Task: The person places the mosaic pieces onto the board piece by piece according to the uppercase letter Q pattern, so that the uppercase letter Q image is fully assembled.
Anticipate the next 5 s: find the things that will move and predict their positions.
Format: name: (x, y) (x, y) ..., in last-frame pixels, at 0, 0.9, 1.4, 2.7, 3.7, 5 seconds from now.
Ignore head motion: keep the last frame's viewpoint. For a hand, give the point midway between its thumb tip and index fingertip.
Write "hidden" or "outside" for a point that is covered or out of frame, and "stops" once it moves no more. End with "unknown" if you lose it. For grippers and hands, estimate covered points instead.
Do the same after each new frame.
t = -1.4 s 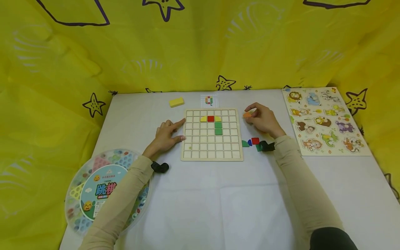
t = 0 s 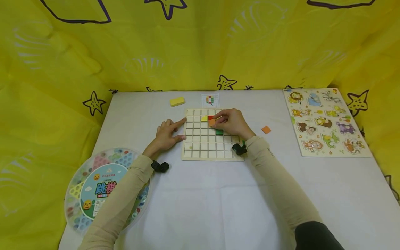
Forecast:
orange square tile: (212, 123) (205, 125) stops
orange square tile: (266, 130) (266, 130) (266, 130) hidden (266, 129) (227, 124)
right hand: (216, 123) (210, 125) (209, 125) (254, 126) (269, 128) (231, 123)

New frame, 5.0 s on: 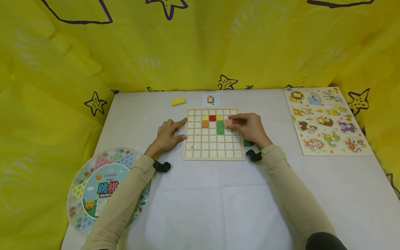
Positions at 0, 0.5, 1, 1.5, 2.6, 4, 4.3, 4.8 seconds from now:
orange square tile: (228, 123) (215, 125) (206, 130) stops
right hand: (232, 122) (218, 125) (209, 130) (207, 132) (215, 131) (256, 142) (256, 143) (250, 145)

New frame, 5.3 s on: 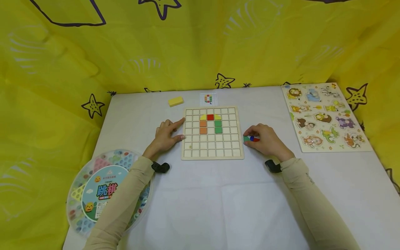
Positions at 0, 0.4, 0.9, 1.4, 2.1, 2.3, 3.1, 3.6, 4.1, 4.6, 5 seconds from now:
green quarter-circle tile: (247, 139) (252, 127) (249, 127) (235, 126) (213, 131) (210, 133) (204, 138) stops
right hand: (249, 140) (254, 128) (252, 124) (238, 125) (216, 133) (212, 134) (206, 139) (207, 138) (207, 138) (217, 136) (242, 135)

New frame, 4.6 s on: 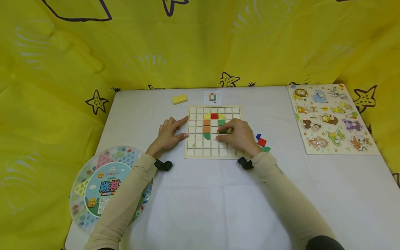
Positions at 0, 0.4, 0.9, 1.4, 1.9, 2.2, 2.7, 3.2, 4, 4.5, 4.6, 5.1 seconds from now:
red square tile: (262, 142) (262, 142) (262, 142) (264, 139) (261, 137) (253, 134) (238, 132) (224, 132) (215, 136) stops
right hand: (221, 135) (246, 135) (265, 142) (267, 142) (263, 135) (256, 134) (242, 132) (228, 133) (220, 137) stops

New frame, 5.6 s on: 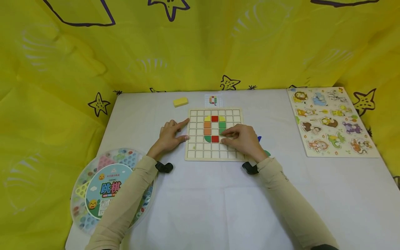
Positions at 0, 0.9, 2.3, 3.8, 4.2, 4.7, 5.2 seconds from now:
green quarter-circle tile: (267, 153) hidden (255, 137) (226, 136) (224, 137) stops
right hand: (226, 138) (263, 150) (256, 139) (229, 137) stops

